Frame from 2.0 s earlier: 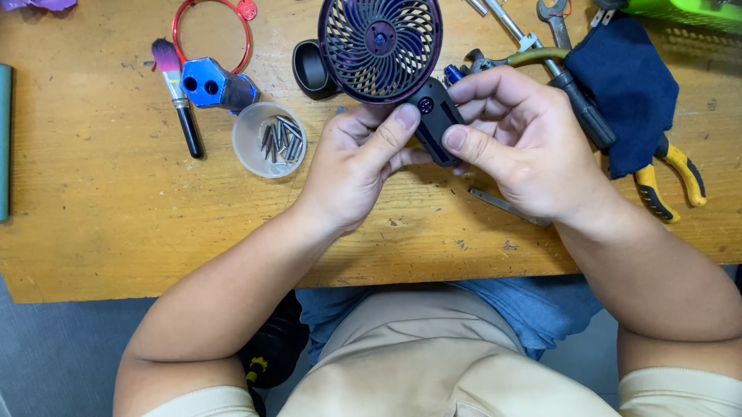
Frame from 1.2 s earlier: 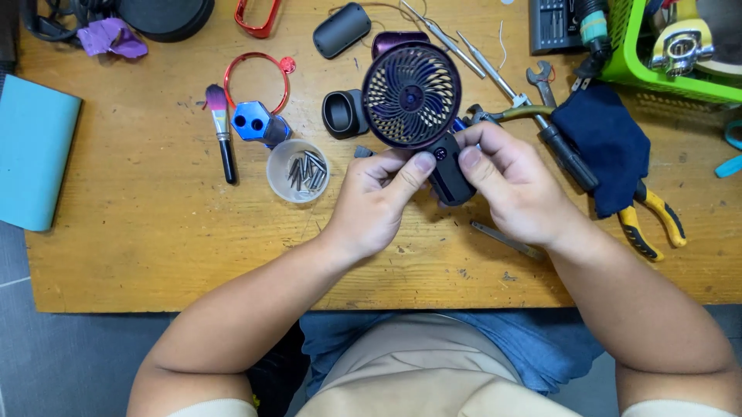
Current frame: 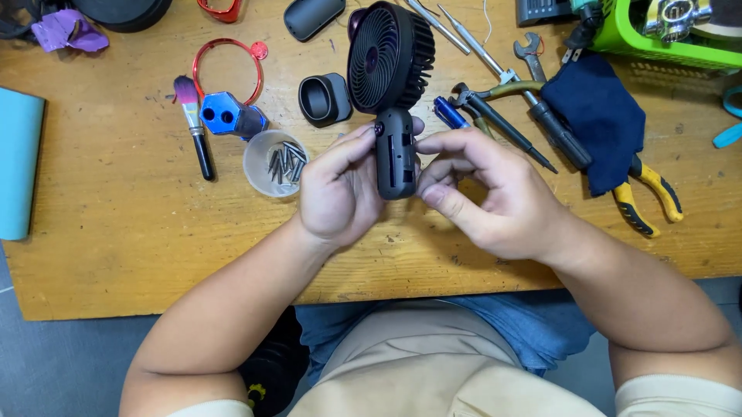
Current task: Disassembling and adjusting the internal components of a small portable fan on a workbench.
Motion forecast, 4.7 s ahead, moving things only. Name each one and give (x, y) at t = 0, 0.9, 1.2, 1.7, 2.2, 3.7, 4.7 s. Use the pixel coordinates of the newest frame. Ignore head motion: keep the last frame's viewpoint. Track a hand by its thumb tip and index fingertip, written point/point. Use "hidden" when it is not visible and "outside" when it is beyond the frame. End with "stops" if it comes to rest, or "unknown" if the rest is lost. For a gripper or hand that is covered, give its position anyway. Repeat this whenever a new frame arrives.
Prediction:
black and purple handheld fan: (390, 93) (446, 132) (442, 145) (440, 143) (439, 173) (437, 175) (426, 162)
left hand: (371, 129)/(414, 121) (425, 174)/(447, 163) (395, 139)/(418, 112) (397, 168)/(404, 110) (403, 203)/(425, 162) (402, 147)/(419, 102) (388, 188)/(405, 114)
right hand: (429, 192)/(421, 148) (494, 118)/(479, 56) (477, 122)/(453, 73) (479, 156)/(470, 81) (469, 213)/(454, 122) (481, 111)/(429, 96) (459, 201)/(463, 121)

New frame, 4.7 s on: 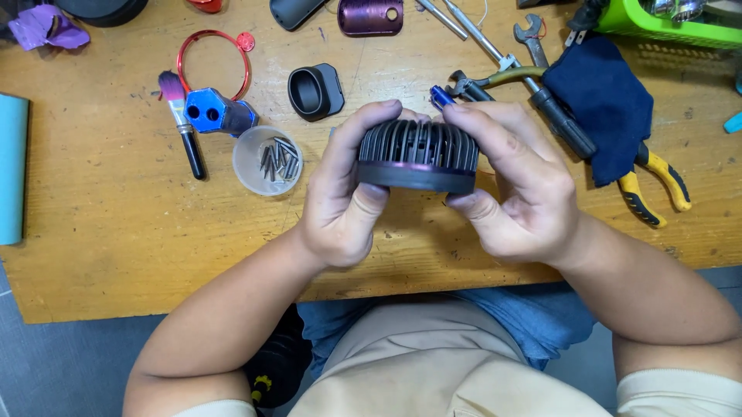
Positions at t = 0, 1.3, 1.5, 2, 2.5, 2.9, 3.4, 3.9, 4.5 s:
black and purple handheld fan: (417, 158) (431, 152) (433, 152) (430, 151) (425, 151) (422, 148) (415, 147) stops
left hand: (376, 187)/(394, 106) (415, 153)/(415, 108) (421, 160)/(415, 113) (418, 157)/(407, 116) (417, 156)/(405, 116) (415, 152)/(402, 117) (406, 144)/(390, 100) (417, 185)/(387, 91) (407, 173)/(398, 83)
right hand: (454, 198)/(457, 112) (450, 111)/(432, 84) (440, 136)/(431, 79) (457, 135)/(470, 63) (437, 153)/(438, 132) (434, 148)/(435, 130) (436, 167)/(417, 99) (434, 168)/(412, 100) (429, 167)/(416, 94)

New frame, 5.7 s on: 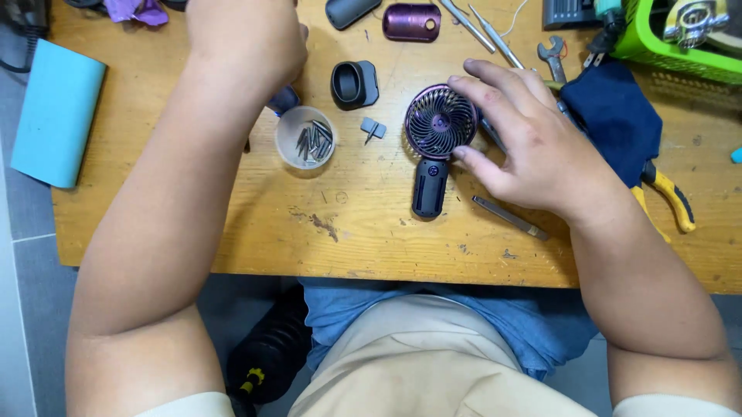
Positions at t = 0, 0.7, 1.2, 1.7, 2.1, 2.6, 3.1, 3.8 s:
black and purple handheld fan: (437, 144) (434, 108) stops
small red round cap: hidden hidden (437, 106) (440, 124) (435, 156) hidden hidden hidden
navy blue cloth: (617, 116) (569, 109) (582, 100) (579, 87) (490, 112) (449, 145) (462, 171) (447, 181)
left hand: (301, 24)/(280, 22) (256, 43)/(274, 11) (439, 111)/(440, 109) (438, 131)/(440, 125) (447, 156)/(436, 149) (454, 168)/(452, 159) (466, 170)/(444, 163) (432, 173)/(444, 170)
right hand: (457, 152)/(453, 80) (554, 127)/(583, 94) (584, 100)/(592, 92) (605, 85)/(606, 75) (540, 95)/(543, 81) (475, 173)/(464, 141) (476, 158)/(463, 169) (486, 150)/(475, 151)

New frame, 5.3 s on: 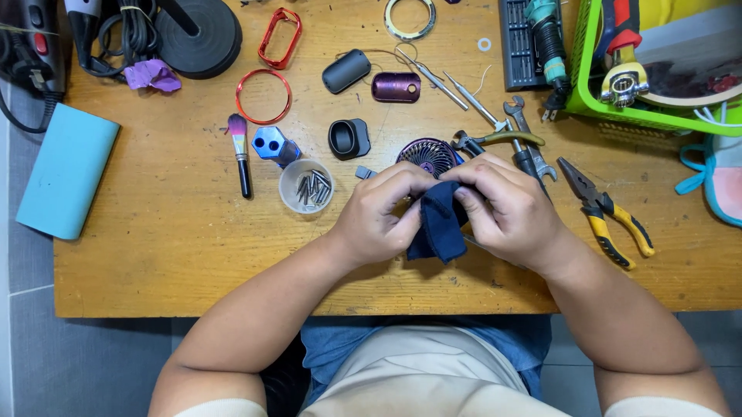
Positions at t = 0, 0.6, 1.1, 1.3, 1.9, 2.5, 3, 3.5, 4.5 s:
navy blue cloth: (438, 222) (438, 222) (437, 219) (435, 220) (437, 221) (442, 237) (450, 231) (449, 225) (454, 218)
left hand: (423, 195)/(443, 190) (422, 201)/(443, 182) (418, 200)/(438, 181) (417, 201)/(435, 180) (413, 197)/(441, 187) (434, 204)/(446, 207) (426, 233)/(438, 223) (439, 211)/(448, 196) (457, 263)/(418, 257)
right hand: (458, 181)/(442, 178) (455, 181)/(439, 179) (452, 178)/(439, 176) (453, 183)/(443, 181) (457, 187)/(448, 181) (462, 198)/(440, 200) (464, 188)/(449, 212) (473, 186)/(463, 216) (467, 189)/(461, 198)

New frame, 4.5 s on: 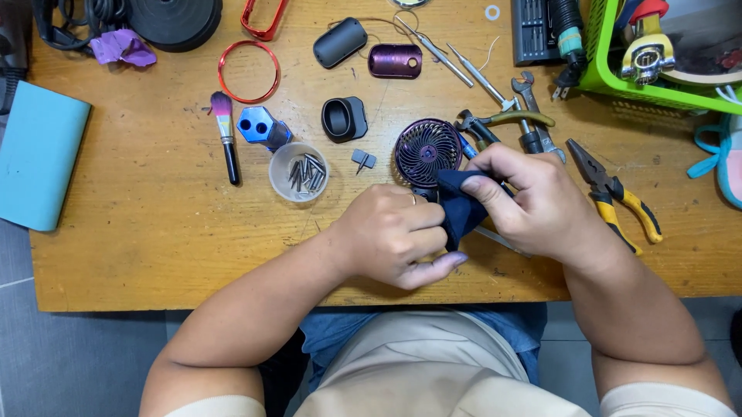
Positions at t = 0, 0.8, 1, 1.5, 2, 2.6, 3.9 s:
small red round cap: hidden hidden hidden hidden (452, 185) (449, 187) (444, 168)
navy blue cloth: (460, 206) (467, 206) (455, 212) (454, 208) (451, 225) (446, 239) (597, 183)
left hand: (465, 257)/(422, 249) (441, 201)/(425, 204) (434, 193)/(425, 194) (430, 190)/(427, 186) (432, 194)/(435, 181) (447, 197)/(461, 170) (437, 175)/(440, 151)
right hand: (475, 175)/(467, 184) (471, 160)/(460, 179) (477, 162)/(448, 157) (480, 154)/(455, 153) (469, 168)/(460, 189) (464, 181)/(456, 206) (452, 165)/(442, 160)

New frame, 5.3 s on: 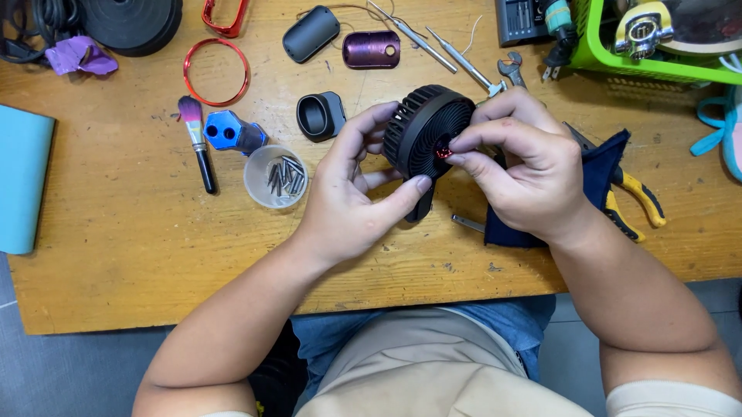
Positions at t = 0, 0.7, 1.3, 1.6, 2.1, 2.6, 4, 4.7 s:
black and purple handheld fan: (425, 141) (429, 143) (430, 146) (431, 148) (433, 150) (428, 161) (419, 183) (397, 191)
small red round cap: (444, 152) (447, 151) (450, 154) (449, 157) (447, 162) (439, 171) (429, 172) hidden
left hand: (425, 182)/(396, 107) (428, 190)/(403, 115) (429, 189)/(407, 114) (427, 189)/(408, 114) (425, 187)/(410, 116) (423, 184)/(415, 120) (417, 170)/(415, 132) (422, 172)/(401, 132)
right hand: (447, 150)/(455, 144) (446, 150)/(457, 141) (451, 153)/(462, 144) (450, 154)/(463, 147) (449, 160)/(463, 152) (441, 173)/(456, 120) (443, 169)/(431, 121) (469, 110)/(481, 58)

